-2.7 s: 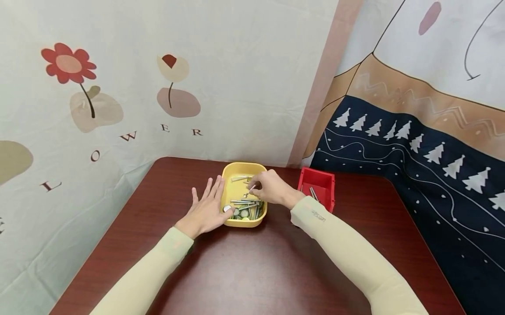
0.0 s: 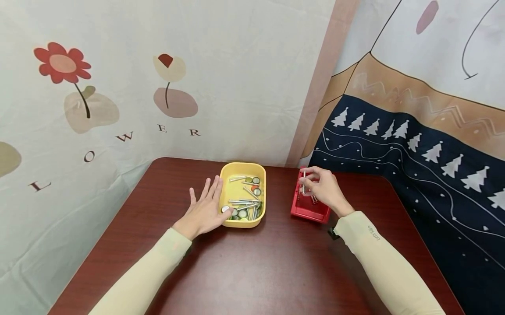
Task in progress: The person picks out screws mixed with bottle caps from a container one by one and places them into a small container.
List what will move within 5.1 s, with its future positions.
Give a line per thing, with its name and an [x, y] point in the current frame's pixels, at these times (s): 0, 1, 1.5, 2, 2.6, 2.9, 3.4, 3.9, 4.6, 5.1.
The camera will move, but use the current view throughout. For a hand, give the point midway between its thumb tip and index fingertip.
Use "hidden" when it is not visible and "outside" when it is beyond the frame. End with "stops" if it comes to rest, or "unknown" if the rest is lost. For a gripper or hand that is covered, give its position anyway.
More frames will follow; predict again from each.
long silver screw: [304, 182] [309, 186] [306, 193] stops
right hand: [294, 176] [301, 181] [300, 185] [300, 181] [291, 178] [280, 181] [260, 184] [243, 194] [238, 209] [233, 199]

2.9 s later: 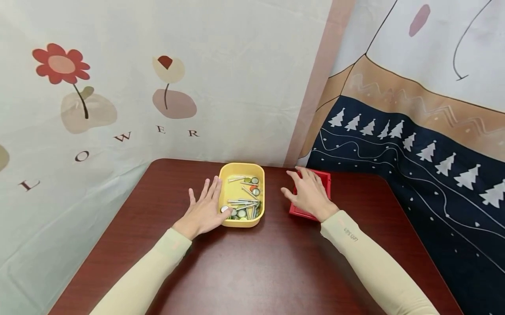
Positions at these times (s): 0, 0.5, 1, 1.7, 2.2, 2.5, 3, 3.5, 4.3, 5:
right hand: [279, 181] [259, 184] [242, 193] [237, 208] [232, 199] [232, 198] [234, 204] [235, 197] [234, 192] [240, 191]

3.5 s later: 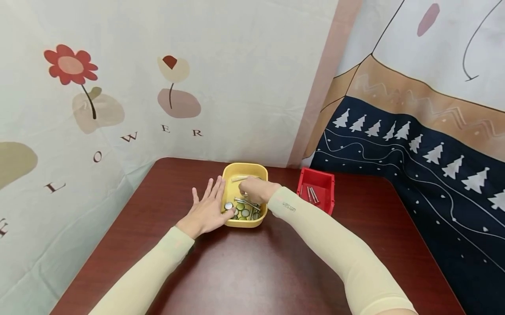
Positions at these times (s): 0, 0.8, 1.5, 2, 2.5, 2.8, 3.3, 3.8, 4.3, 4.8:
long silver screw: hidden [250, 189] [256, 189] [263, 195] [275, 193] [283, 191] [293, 187] [302, 184] [308, 184] [308, 190]
right hand: [238, 197] [238, 192] [243, 191] [250, 191] [263, 189] [270, 187] [282, 183] [293, 180] [299, 179] [301, 181]

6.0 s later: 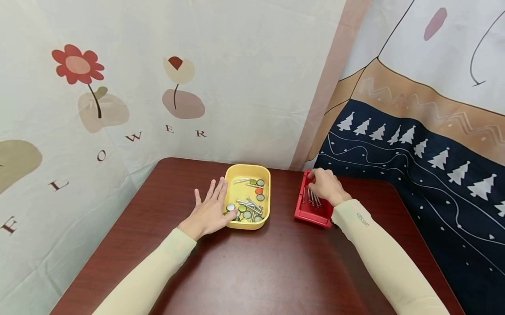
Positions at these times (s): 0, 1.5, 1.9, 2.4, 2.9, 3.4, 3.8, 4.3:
right hand: [303, 181] [249, 189] [240, 201] [238, 207] [240, 209] [236, 206] stops

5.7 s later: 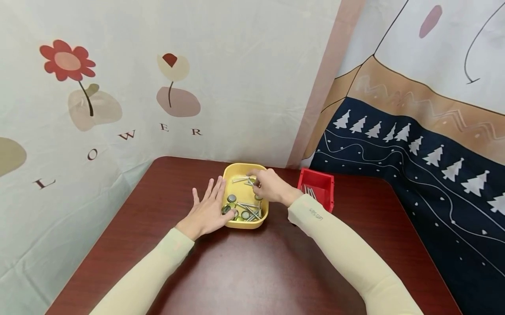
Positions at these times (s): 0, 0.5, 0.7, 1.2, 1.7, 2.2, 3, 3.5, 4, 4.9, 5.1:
long silver screw: [252, 182] [262, 181] [269, 183] [282, 183] [297, 183] [306, 183] [306, 191] [303, 194] stops
right hand: [243, 183] [250, 181] [256, 181] [271, 179] [286, 178] [296, 179] [300, 186] [301, 185] [297, 177] [254, 195] [246, 202]

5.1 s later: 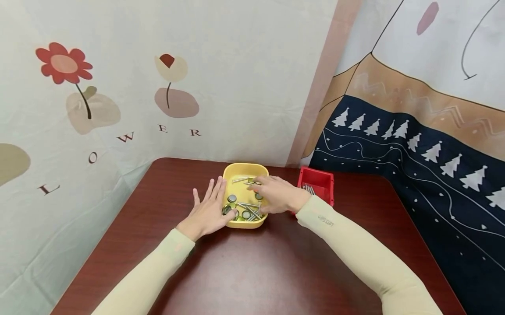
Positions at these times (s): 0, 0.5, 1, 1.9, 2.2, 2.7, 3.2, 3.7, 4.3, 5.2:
long silver screw: hidden hidden hidden hidden hidden hidden hidden [250, 194] [254, 192] [267, 187]
right hand: [246, 202] [242, 211] [243, 212] [239, 208] [240, 208] [240, 207] [238, 199] [239, 195] [243, 193] [257, 188]

